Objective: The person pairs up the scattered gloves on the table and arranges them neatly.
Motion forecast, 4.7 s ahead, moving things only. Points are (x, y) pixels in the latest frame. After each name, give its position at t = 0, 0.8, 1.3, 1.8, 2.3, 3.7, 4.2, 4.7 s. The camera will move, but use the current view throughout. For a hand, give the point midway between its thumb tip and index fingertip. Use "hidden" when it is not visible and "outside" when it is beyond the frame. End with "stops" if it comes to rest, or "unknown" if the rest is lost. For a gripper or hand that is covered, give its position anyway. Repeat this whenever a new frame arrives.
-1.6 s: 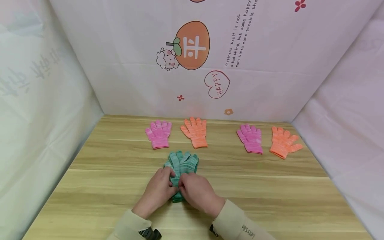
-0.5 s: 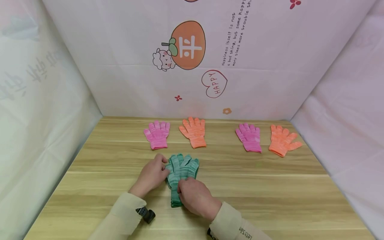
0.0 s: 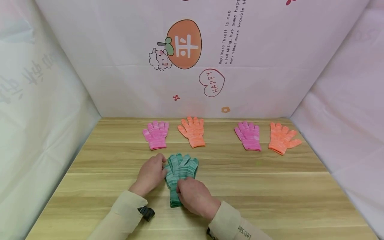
left hand: (169, 166) (171, 166) (172, 169) (175, 176) (174, 178) (174, 156) stops

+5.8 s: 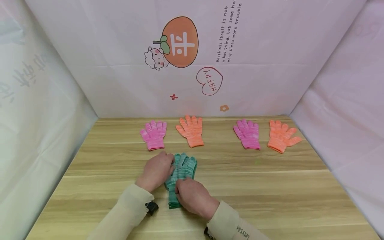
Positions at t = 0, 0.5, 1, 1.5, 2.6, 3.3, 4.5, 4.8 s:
left hand: (177, 166) (179, 179) (180, 190) (181, 192) (180, 199) stops
right hand: (181, 194) (182, 193) (185, 183) (187, 153) (179, 154) (180, 160) (187, 155) (188, 155)

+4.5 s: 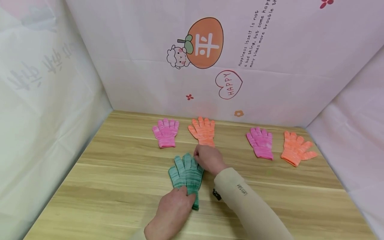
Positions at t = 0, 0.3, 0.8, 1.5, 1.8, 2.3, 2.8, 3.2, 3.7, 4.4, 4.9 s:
left hand: (192, 202) (193, 202) (194, 203) (194, 204) (195, 204) (189, 189) (190, 157) (194, 156) (189, 155) (198, 160) (198, 161)
right hand: (199, 157) (200, 157) (205, 163) (207, 162) (203, 176) (197, 187) (193, 195) stops

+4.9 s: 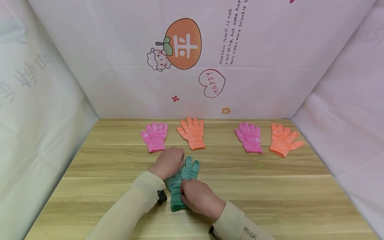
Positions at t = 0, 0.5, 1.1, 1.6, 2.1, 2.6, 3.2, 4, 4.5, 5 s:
left hand: (188, 161) (191, 159) (191, 158) (192, 163) (195, 164) (191, 170) (188, 177) (170, 171) (171, 169) (175, 157)

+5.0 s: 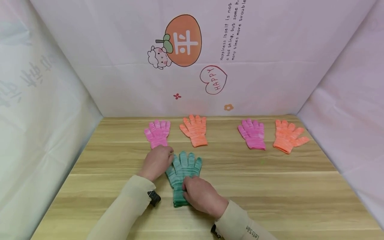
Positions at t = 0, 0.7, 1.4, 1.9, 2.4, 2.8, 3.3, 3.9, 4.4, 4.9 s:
left hand: (177, 154) (179, 156) (186, 152) (186, 153) (186, 154) (188, 159) (187, 162) (188, 160) (188, 171) (187, 181)

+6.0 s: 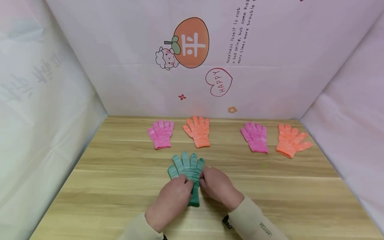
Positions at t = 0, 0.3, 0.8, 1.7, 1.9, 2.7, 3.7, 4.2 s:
pair of green knit gloves: (188, 176) (188, 177) (185, 177) (170, 179) (166, 179) (149, 176) (137, 171) (140, 173)
left hand: (195, 189) (195, 191) (191, 192) (175, 193) (171, 192) (155, 188) (142, 182) (145, 185)
right hand: (205, 180) (203, 184) (197, 189) (186, 191) (187, 191) (191, 189) (199, 185) (217, 169)

